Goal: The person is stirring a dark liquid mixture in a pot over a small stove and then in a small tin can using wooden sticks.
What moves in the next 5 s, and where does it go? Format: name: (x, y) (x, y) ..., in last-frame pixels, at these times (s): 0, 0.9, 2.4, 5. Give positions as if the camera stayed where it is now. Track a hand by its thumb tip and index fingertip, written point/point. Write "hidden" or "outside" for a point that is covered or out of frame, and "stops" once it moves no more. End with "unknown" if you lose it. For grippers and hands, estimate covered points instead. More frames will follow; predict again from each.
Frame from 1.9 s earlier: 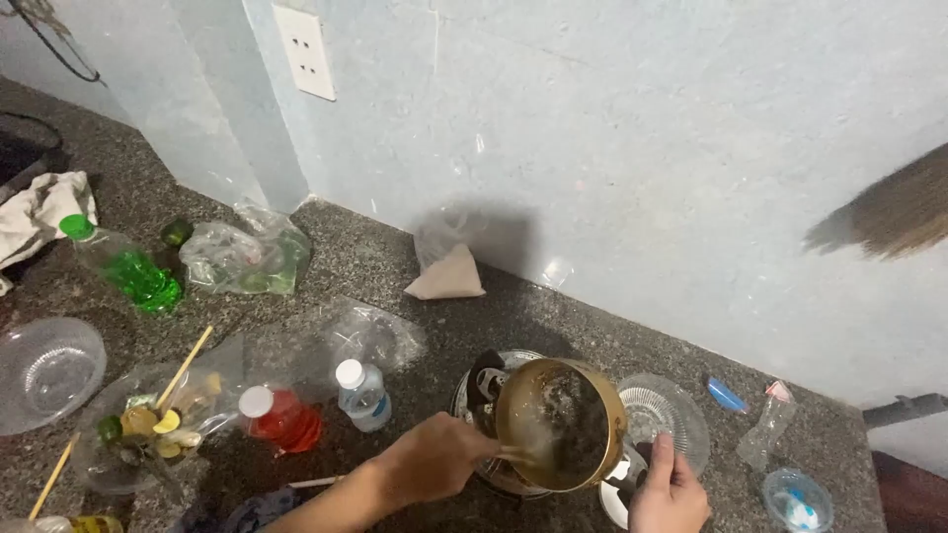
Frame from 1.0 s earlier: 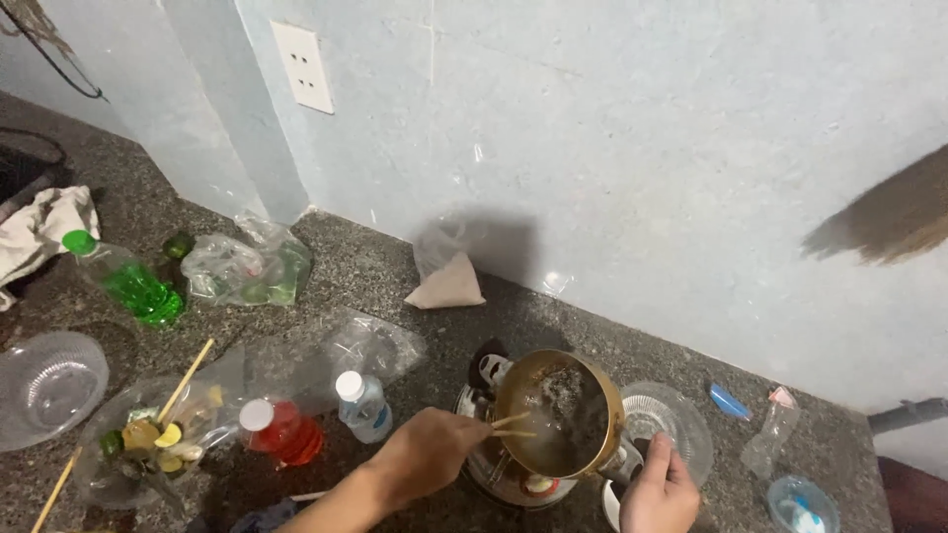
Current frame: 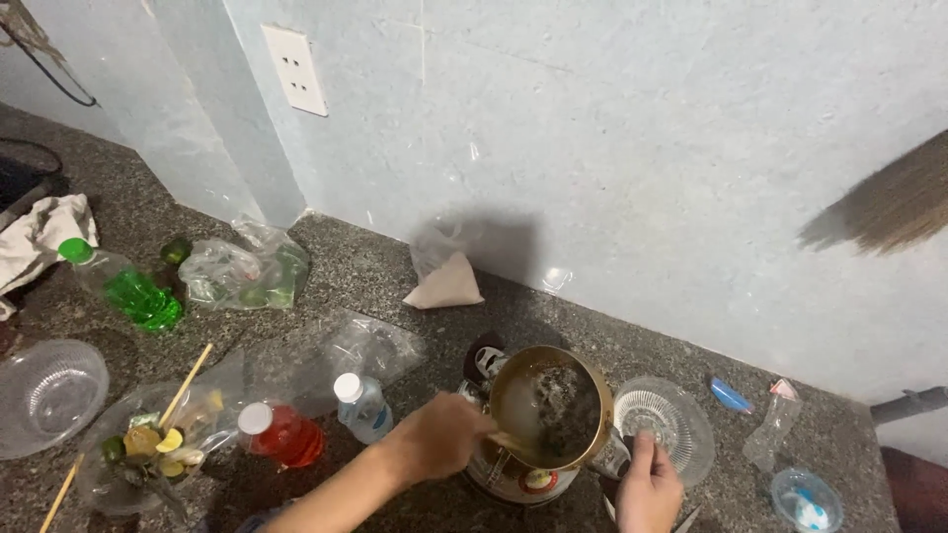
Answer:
pair of wooden chopsticks: (504, 438) (497, 415) (491, 426) outside
left hand: (463, 425)/(499, 443) (470, 418)/(518, 417) (444, 466)/(459, 438) outside
right hand: (648, 431)/(621, 458) (637, 433)/(626, 452) (632, 463)/(608, 474) unknown

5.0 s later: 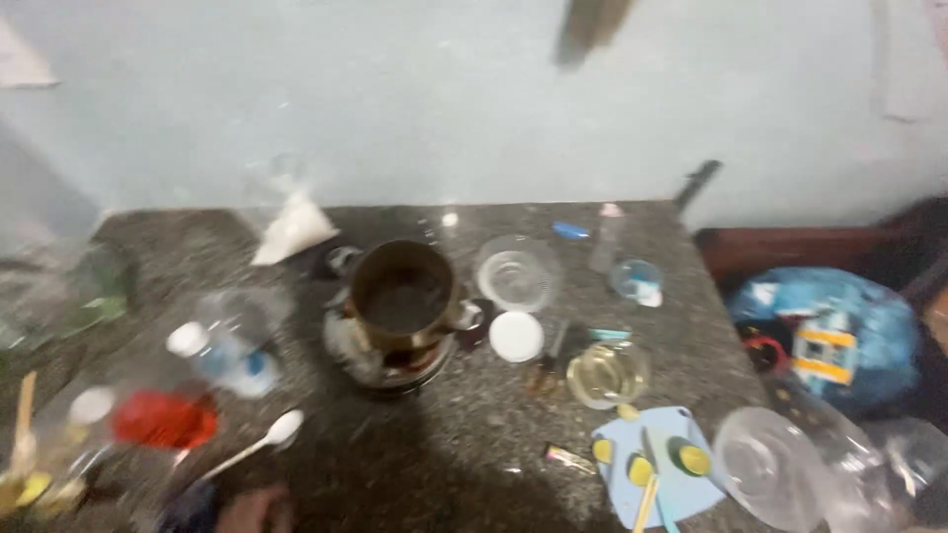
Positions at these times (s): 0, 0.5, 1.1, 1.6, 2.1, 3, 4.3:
pair of wooden chopsticks: (646, 506) (619, 447) (583, 366) (580, 370) (579, 372) (589, 371) hidden

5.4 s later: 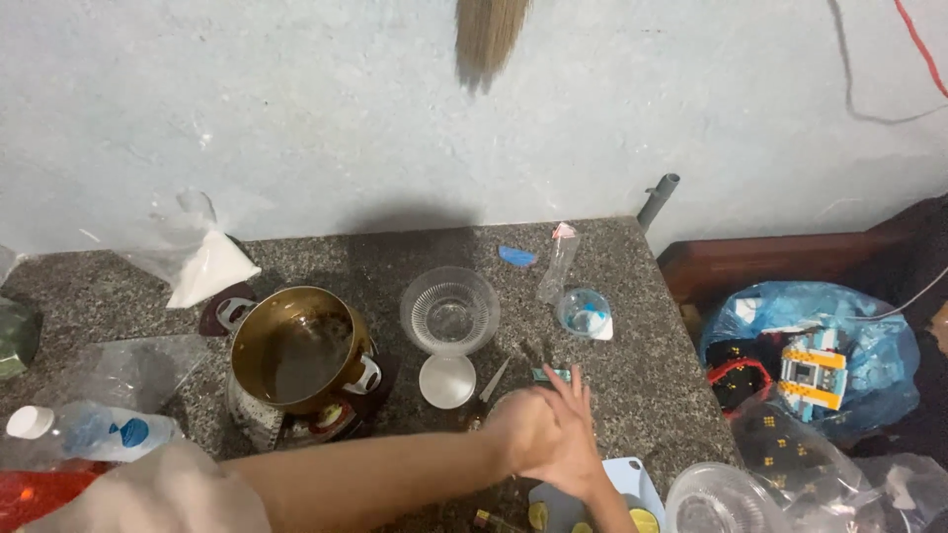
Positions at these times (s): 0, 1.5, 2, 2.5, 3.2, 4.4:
left hand: (523, 447)/(556, 415) (482, 417)/(469, 431) (490, 439)/(490, 433) (504, 439)/(484, 443) (499, 436)/(505, 410) (523, 469)/(535, 447)
right hand: (502, 469)/(526, 384) (496, 454)/(531, 394) (493, 454)/(533, 395) (500, 460)/(534, 395) (495, 444)/(528, 392) (502, 438)/(531, 395)

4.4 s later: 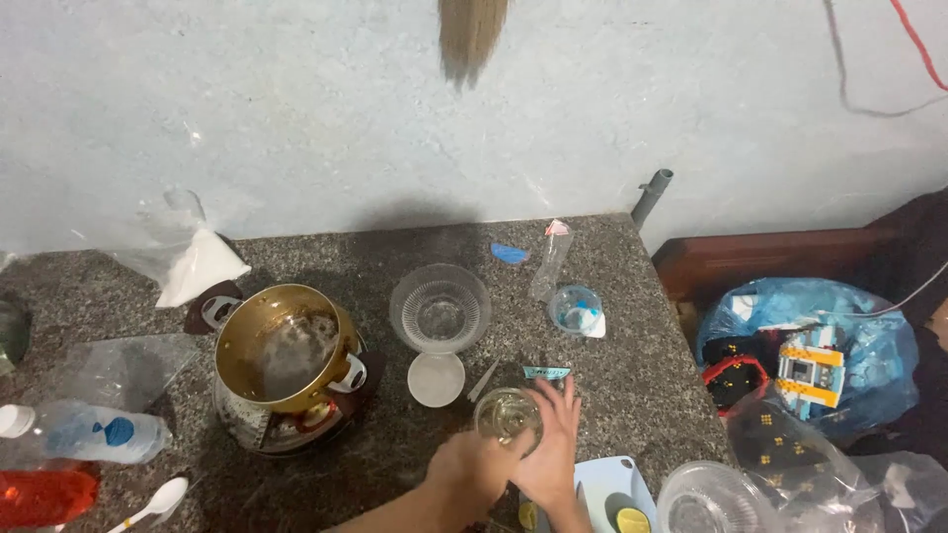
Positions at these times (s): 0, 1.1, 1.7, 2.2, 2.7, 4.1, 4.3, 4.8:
clear jar of yellowish syrup: (508, 422) (521, 428) (509, 424) (506, 425) (506, 426) (502, 400) (508, 442) (516, 414)
left hand: (509, 468)/(521, 446) (485, 430)/(524, 403) (475, 452)/(497, 433) (480, 455)/(478, 452) (481, 473)/(475, 463) (518, 434)/(516, 421) (524, 433)/(509, 427) (508, 445)/(504, 429)
right hand: (488, 436)/(518, 393) (485, 455)/(522, 392) (487, 446)/(520, 393) (477, 452)/(522, 394) (479, 456)/(522, 396) (485, 457)/(521, 398) (477, 448)/(511, 411) (486, 446)/(529, 394)

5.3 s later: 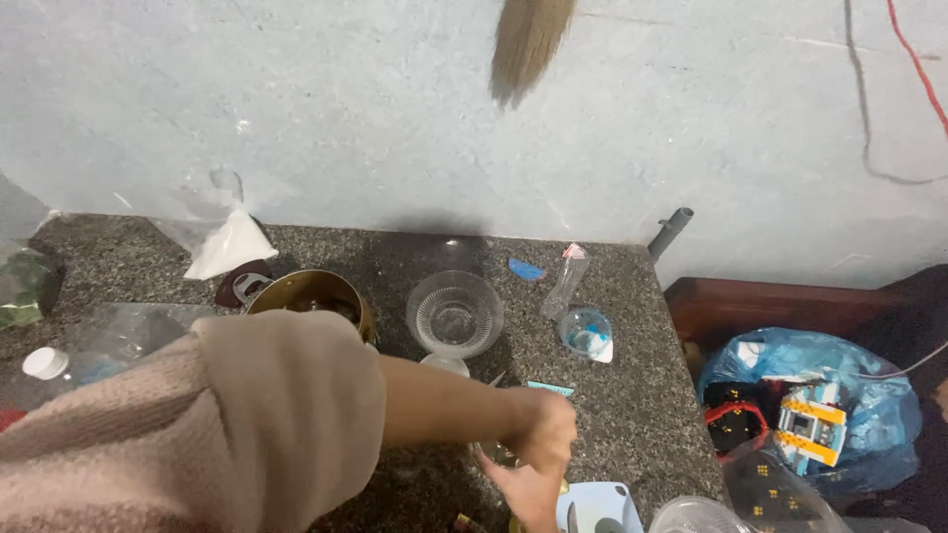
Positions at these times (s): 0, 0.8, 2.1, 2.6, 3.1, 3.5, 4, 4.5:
pair of wooden chopsticks: hidden hidden hidden (498, 432) (483, 444) (482, 453) (482, 442) (491, 434)
left hand: (527, 464)/(529, 442) (513, 426)/(522, 405) (497, 424)/(504, 418) (486, 438)/(473, 447) (468, 442)/(456, 450) (462, 457)/(462, 465) (460, 446)/(466, 470) (454, 430)/(454, 468)
right hand: (483, 453)/(504, 440) (480, 450)/(531, 412) (472, 449)/(529, 415) (467, 451)/(528, 414) (466, 446)/(532, 415) stops

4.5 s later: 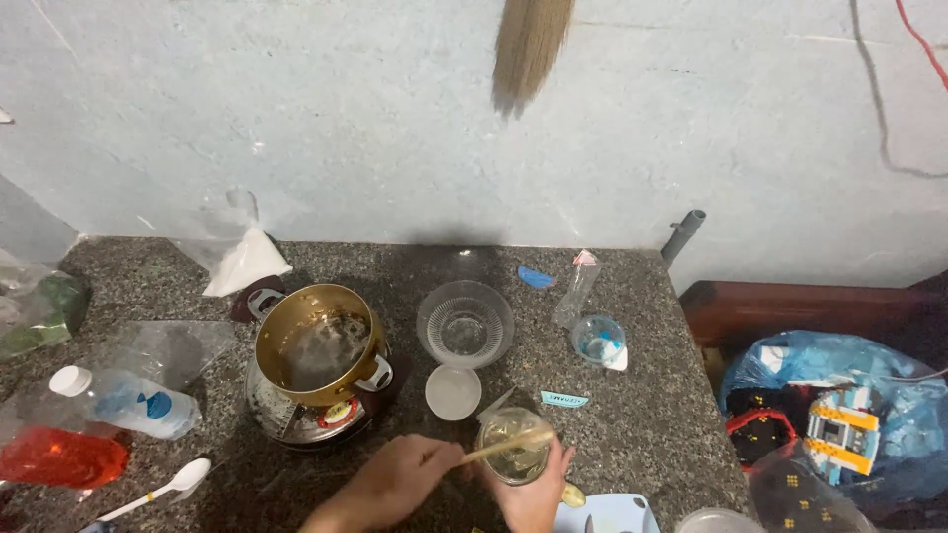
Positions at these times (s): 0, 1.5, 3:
pair of wooden chopsticks: (499, 447) (501, 460) (500, 473)
left hand: (462, 444)/(463, 483) (485, 468)/(473, 495) (488, 483)/(478, 501)

